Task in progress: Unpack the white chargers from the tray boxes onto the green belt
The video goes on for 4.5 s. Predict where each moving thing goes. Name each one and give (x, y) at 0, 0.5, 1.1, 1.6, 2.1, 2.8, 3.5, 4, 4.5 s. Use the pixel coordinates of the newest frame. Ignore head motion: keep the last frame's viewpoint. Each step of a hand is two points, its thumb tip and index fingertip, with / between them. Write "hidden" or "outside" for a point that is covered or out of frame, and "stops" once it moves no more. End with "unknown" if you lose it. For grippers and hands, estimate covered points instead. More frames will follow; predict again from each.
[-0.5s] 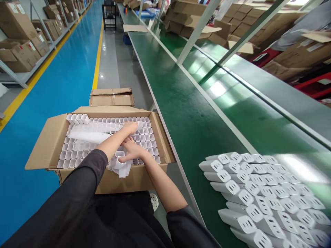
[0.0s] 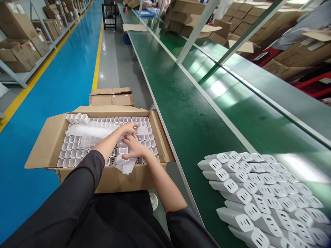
bunch of white charger shells: (123, 152) (131, 147) (133, 142) (133, 140) (134, 139) (139, 136) (141, 134) (143, 133) hidden
white foam wrapping sheet: (98, 134) (116, 140) (116, 138) (116, 136) (112, 139) (104, 141) (107, 144) (107, 144) (96, 148)
left hand: (136, 132)/(138, 127) (127, 124)/(129, 122) (118, 132)/(118, 126) (115, 133)/(115, 126) (96, 136)/(95, 139) (77, 134)/(76, 131) (95, 143)/(96, 140) (104, 140)/(105, 142) (103, 133)/(104, 131)
right hand: (123, 157)/(122, 144) (132, 148)/(129, 139) (133, 143)/(132, 134) (134, 142)/(131, 134) (135, 141)/(131, 133) (139, 138)/(136, 131) (141, 136)/(139, 129) (142, 135)/(139, 128) unknown

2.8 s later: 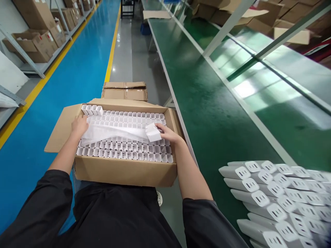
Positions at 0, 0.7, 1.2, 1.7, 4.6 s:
white foam wrapping sheet: (116, 134) (119, 136) (120, 138) (110, 139) (113, 144)
left hand: (90, 124)/(90, 121) (108, 135)/(109, 132) (117, 133)/(117, 135) (115, 126)/(116, 125) (142, 131)/(136, 129)

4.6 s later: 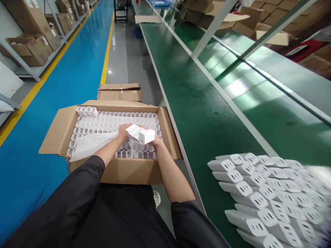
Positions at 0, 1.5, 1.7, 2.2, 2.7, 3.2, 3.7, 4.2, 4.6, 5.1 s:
bunch of white charger shells: (141, 134) (147, 128) (145, 128) (145, 128) (145, 127) (146, 132) (156, 144) (157, 142) (108, 124) (84, 115)
white foam wrapping sheet: (106, 143) (121, 146) (121, 145) (122, 146) (119, 143) (115, 145) stops
left hand: (135, 131)/(130, 128) (84, 123)/(83, 118) (90, 123)/(91, 119) (98, 132)/(100, 127) (95, 126)/(93, 120) (98, 129)/(94, 121) stops
right hand: (136, 133)/(130, 130) (147, 131)/(148, 124) (146, 131)/(147, 124) (145, 131)/(147, 123) (144, 130)/(146, 121) (146, 135)/(147, 124) (157, 148)/(154, 136) (157, 147)/(155, 135) (111, 132)/(103, 121) (94, 116)/(82, 117)

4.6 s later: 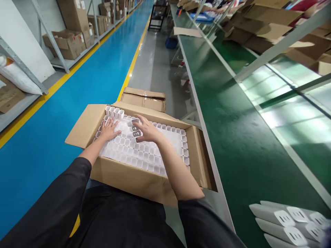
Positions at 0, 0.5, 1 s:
bunch of white charger shells: (137, 130) (111, 114) (110, 115)
left hand: (120, 131)/(118, 121) (119, 130)/(116, 121) (116, 129)/(113, 126)
right hand: (139, 138)/(132, 125) (121, 117)/(109, 115) (120, 117)/(108, 115)

